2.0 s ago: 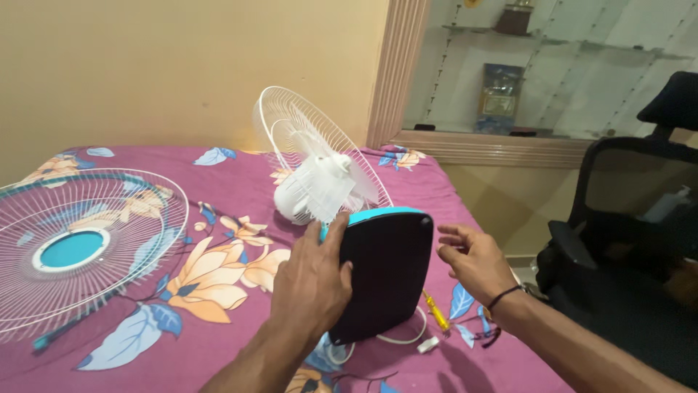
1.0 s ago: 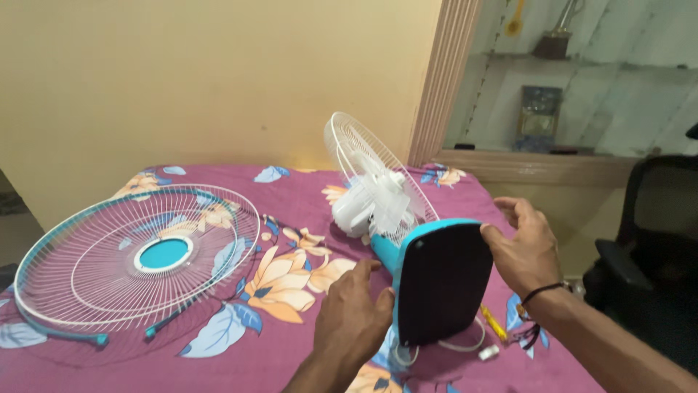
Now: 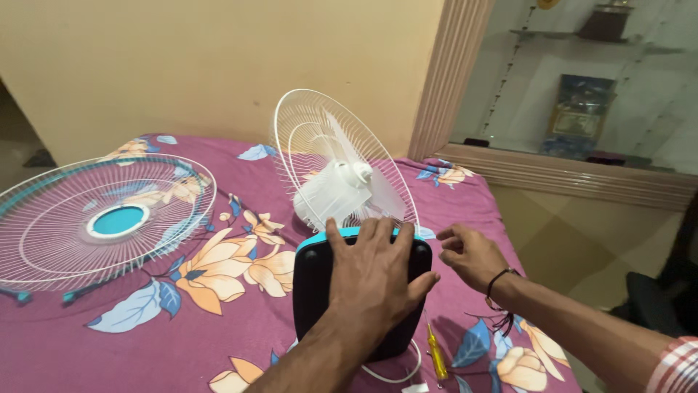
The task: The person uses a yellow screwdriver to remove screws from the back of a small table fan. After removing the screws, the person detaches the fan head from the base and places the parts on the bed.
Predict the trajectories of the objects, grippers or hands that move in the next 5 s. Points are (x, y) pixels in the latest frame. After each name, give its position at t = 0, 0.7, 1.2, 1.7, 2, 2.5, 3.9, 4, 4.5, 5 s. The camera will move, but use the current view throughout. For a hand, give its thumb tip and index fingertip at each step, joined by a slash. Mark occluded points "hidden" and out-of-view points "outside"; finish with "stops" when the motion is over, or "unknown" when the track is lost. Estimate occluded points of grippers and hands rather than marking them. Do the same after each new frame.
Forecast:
teal and white table fan: (349, 222) (315, 231) (297, 231) (299, 232) (295, 234) (293, 230) (286, 221) (287, 222) (292, 228) (298, 231)
left hand: (433, 279)/(406, 228) (320, 261)/(296, 216) (226, 223)/(223, 206) (213, 197)/(176, 170) (191, 199)/(141, 193) (174, 197)/(141, 199) (232, 250)/(151, 258) (234, 254)/(153, 264) (228, 254)/(154, 269) (222, 254)/(154, 250)
right hand: (445, 253)/(442, 237) (371, 291)/(352, 258) (366, 273)/(354, 238) (374, 273)/(354, 236) (362, 271)/(349, 241) (345, 248)/(337, 229) (378, 141)/(393, 157) (360, 146)/(382, 167) (351, 195)/(338, 201) (356, 201)/(347, 203)

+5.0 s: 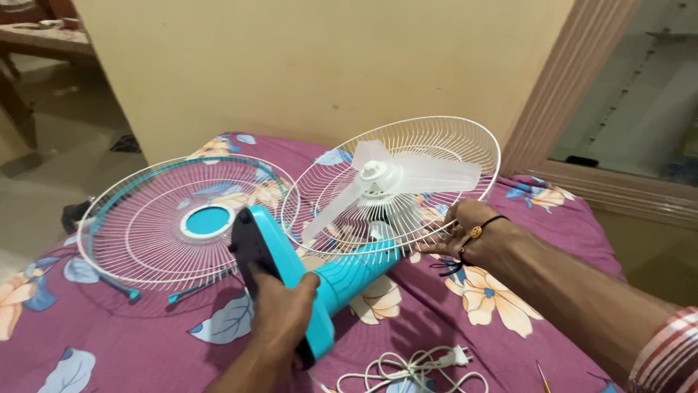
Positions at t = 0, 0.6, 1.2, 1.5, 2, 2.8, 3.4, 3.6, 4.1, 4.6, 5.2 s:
teal and white table fan: (377, 249) (436, 252) (440, 256) (438, 251) (444, 250) (449, 257) stops
small white screw packet: outside outside outside outside outside outside outside outside outside (464, 373) (516, 312)
left hand: (314, 278)/(244, 265) (350, 233)/(328, 213) (352, 219)/(338, 210) (350, 210)/(335, 208) (355, 200)/(332, 206) (365, 257)/(357, 229) outside outside outside (475, 387)/(464, 374) (515, 325)/(521, 307)
right hand: (447, 222)/(434, 223) (518, 211)/(503, 219) (500, 217)/(498, 224) (485, 206)/(509, 222) (484, 267)/(520, 262) outside outside outside outside outside (554, 331)/(541, 315)

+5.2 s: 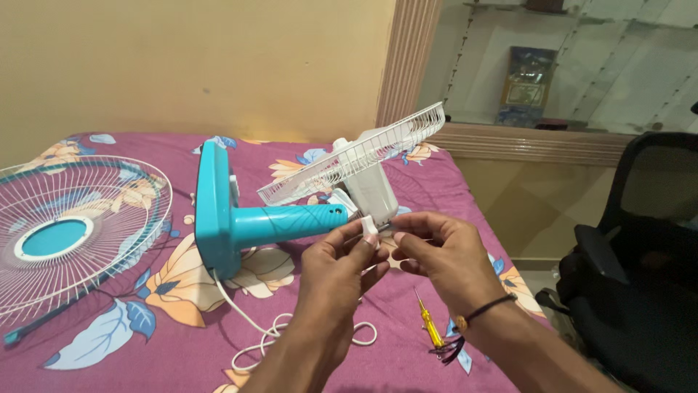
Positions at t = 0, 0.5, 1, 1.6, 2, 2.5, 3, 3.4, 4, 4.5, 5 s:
small white screw packet: (370, 228) (387, 223) (386, 211) (403, 209) (397, 214) (385, 221) (387, 239) (471, 188) (425, 181) (407, 177) (397, 187)
left hand: (372, 240)/(378, 227) (382, 230)/(390, 213) (364, 208)/(384, 212) (396, 204)/(411, 218) (387, 207)/(398, 214) (377, 211)/(380, 229) (378, 234)/(370, 245) (331, 246)/(316, 230) (313, 242)/(323, 200) (311, 225)/(316, 196) (319, 217)/(319, 203)
right hand: (400, 237)/(393, 229) (400, 216)/(394, 216) (403, 207)/(402, 214) (410, 203)/(417, 206) (396, 215)/(408, 207) (393, 209)/(399, 212) (393, 231)/(377, 243) (449, 192)/(455, 199) (408, 194)/(412, 197) (398, 181)/(390, 185) (387, 171)/(375, 181)

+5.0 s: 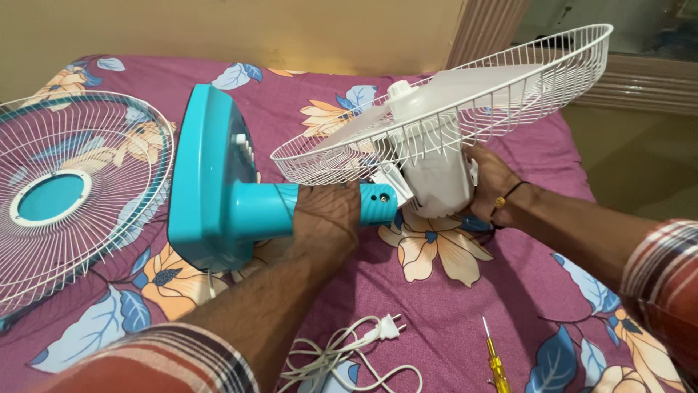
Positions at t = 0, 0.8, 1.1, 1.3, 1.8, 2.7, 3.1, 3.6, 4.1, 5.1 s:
teal and white table fan: (378, 201) (377, 240) (367, 270) (356, 277) (355, 283) (346, 278) (346, 271) (361, 272) (361, 274) (331, 259)
small white screw packet: (473, 172) (502, 216) (503, 244) hidden hidden hidden hidden hidden hidden hidden
left hand: (349, 209)/(352, 187) (334, 233)/(351, 201) (326, 259)/(342, 214) (314, 263)/(329, 234) (315, 294)/(330, 248) (317, 291)/(310, 238) (320, 284)/(305, 232) (324, 295)/(317, 242) (323, 300)/(316, 241) (304, 283)/(299, 233)
right hand: (461, 147)/(440, 155) (458, 213)/(463, 207) (451, 242)/(462, 243) (436, 248)/(458, 240) (431, 270)/(446, 247) (439, 241)/(477, 270) (439, 242)/(481, 275) (447, 280)/(467, 285) (469, 295)/(442, 263) (477, 197)/(503, 251)

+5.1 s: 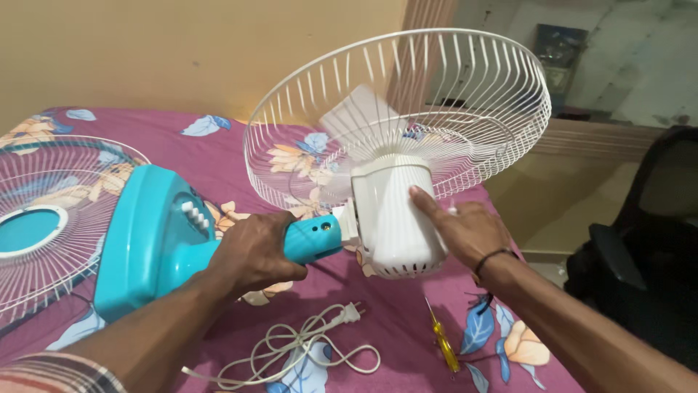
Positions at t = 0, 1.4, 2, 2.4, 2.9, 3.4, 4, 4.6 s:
teal and white table fan: (324, 233) (319, 226) (317, 220) (313, 215) (317, 227) (321, 261) (321, 264) (320, 268)
left hand: (296, 272)/(288, 238) (294, 262)/(284, 233) (295, 260)/(284, 225) (291, 255)/(282, 211) (291, 265)/(291, 222) (290, 297)/(293, 245) (319, 300)/(296, 250) (317, 296)/(304, 271)
right hand: (413, 196)/(437, 236) (425, 180)/(409, 215) (416, 161)/(409, 199) (414, 158)/(404, 194) (424, 190)/(412, 226) (417, 257)/(414, 249) (560, 213)/(555, 205) (400, 210)/(387, 174)

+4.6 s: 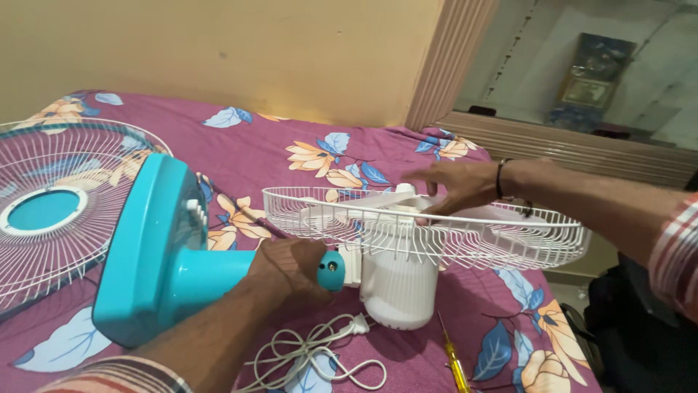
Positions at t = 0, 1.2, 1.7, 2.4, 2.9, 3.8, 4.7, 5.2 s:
teal and white table fan: (330, 267) (328, 267) (332, 274) (332, 274) (332, 278) (334, 272) (354, 250) (354, 243)
left hand: (326, 296)/(315, 269) (324, 300)/(319, 253) (327, 308)/(328, 252) (326, 305)/(328, 253) (318, 301)/(327, 256) (329, 302)/(334, 254) (364, 292)/(341, 253) (366, 281)/(340, 243)
right hand: (418, 216)/(408, 178) (413, 202)/(405, 173) (419, 212)/(410, 188) (416, 211)/(411, 194) (437, 236)/(427, 197) (523, 283)/(534, 240) (491, 27)/(496, 4) (476, 3)/outside

